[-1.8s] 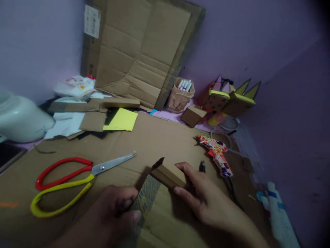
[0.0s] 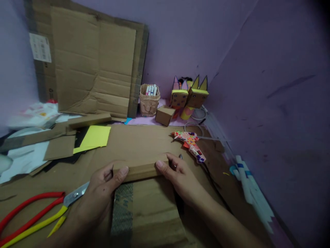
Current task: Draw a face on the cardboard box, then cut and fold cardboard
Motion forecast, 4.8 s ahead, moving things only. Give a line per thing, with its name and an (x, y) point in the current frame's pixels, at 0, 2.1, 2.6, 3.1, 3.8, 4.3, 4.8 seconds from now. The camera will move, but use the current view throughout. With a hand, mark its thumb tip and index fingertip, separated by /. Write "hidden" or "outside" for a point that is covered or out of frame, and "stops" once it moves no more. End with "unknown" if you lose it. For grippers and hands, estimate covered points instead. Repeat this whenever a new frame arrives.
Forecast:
creased cardboard piece with tape: (146, 203) (145, 205) (140, 195) (141, 185) (148, 188) (138, 189) (139, 191)
left hand: (130, 167)/(132, 164) (135, 174)/(128, 172) (123, 162)/(126, 163) (121, 161)/(126, 160) (126, 174)/(114, 146) (116, 161)/(114, 175) unknown
right hand: (156, 162)/(157, 166) (157, 165)/(158, 173) (150, 192)/(145, 164) (151, 183)/(147, 166) (156, 174)/(152, 158) (151, 186)/(150, 154) (151, 172)/(153, 156)

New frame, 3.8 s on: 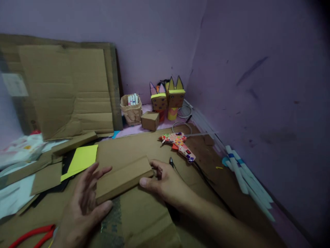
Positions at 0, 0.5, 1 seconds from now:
creased cardboard piece with tape: (134, 203) (126, 207) (124, 209)
left hand: (111, 193)/(98, 166) (101, 181)/(102, 196) unknown
right hand: (136, 188)/(136, 170) (137, 200)/(135, 166) (133, 186)/(139, 167)

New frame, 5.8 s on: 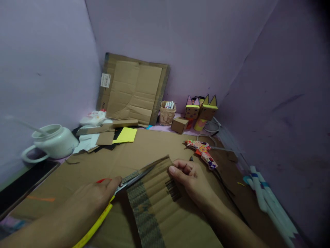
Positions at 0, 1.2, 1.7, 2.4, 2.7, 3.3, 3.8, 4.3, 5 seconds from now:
creased cardboard piece with tape: (162, 210) (160, 211) (157, 214) (159, 214) (159, 214) (159, 213) (161, 206) (162, 191) (163, 190)
red and yellow scissors: hidden hidden hidden (131, 191) (130, 192) (126, 191) (120, 167) (119, 160) (118, 152)
right hand: (166, 167)/(171, 176) (164, 171)/(166, 181) (162, 176)/(164, 187) (162, 175)/(168, 186) (162, 177)/(165, 187) (162, 176)/(164, 185) (162, 168)/(166, 175) (172, 158)/(176, 155) (172, 165)/(169, 155)

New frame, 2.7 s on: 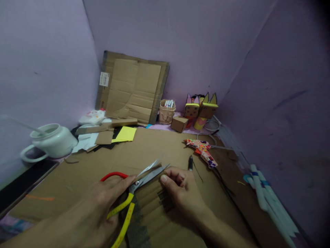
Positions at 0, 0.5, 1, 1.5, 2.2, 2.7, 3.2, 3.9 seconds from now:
creased cardboard piece with tape: (157, 214) (157, 212) (159, 205) (161, 190) (162, 189) (161, 192) (159, 193) (157, 149)
red and yellow scissors: (129, 192) (124, 190) (118, 166) (118, 160) (117, 151) stops
left hand: (108, 212)/(140, 177) (123, 200)/(144, 183) (121, 171)/(130, 163) unknown
right hand: (160, 176)/(164, 186) (160, 175)/(163, 184) (161, 168)/(165, 174) (170, 157)/(175, 154) (171, 164)/(168, 154) (178, 167)/(172, 169) (167, 172)/(161, 168) (181, 147)/(185, 145)

